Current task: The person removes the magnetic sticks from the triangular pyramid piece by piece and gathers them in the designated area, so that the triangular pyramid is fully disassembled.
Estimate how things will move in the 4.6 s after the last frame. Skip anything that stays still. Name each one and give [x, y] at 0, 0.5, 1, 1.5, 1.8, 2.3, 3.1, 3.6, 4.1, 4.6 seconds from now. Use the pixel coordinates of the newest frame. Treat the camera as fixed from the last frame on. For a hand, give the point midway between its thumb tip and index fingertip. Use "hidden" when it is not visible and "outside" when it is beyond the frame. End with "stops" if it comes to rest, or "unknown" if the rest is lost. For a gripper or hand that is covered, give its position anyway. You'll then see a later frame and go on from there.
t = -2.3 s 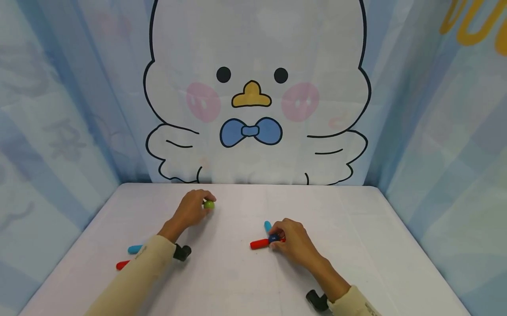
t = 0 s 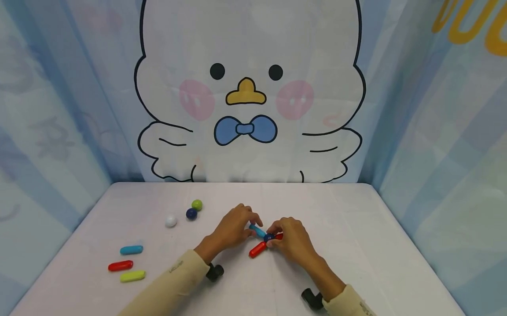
light blue magnetic stick: [258, 231] [253, 230] [230, 236] [189, 241] [174, 244] [169, 246] stops
left hand: [260, 230] [256, 230] [232, 235] [194, 242] [179, 245] [174, 247] [215, 247] [255, 247] [258, 246] [247, 249]

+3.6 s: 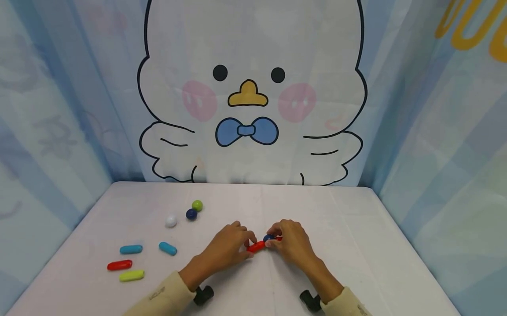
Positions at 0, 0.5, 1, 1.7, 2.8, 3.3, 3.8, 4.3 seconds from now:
red magnetic stick: [256, 247] [256, 247] [248, 252] [192, 262] [162, 271] stops
left hand: [255, 248] [258, 247] [247, 251] [194, 263] [165, 271] [186, 266] [218, 258] [249, 249]

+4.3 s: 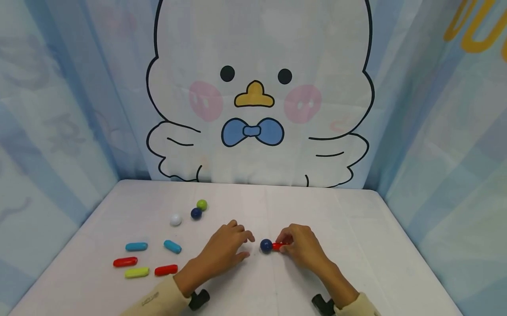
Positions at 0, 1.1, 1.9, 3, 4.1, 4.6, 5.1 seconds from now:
dark blue magnetic ball: [266, 246] [265, 248] [229, 233] [179, 205] [175, 204] stops
left hand: [253, 249] [267, 246] [233, 234] [183, 207] [180, 201] [226, 211] [271, 239]

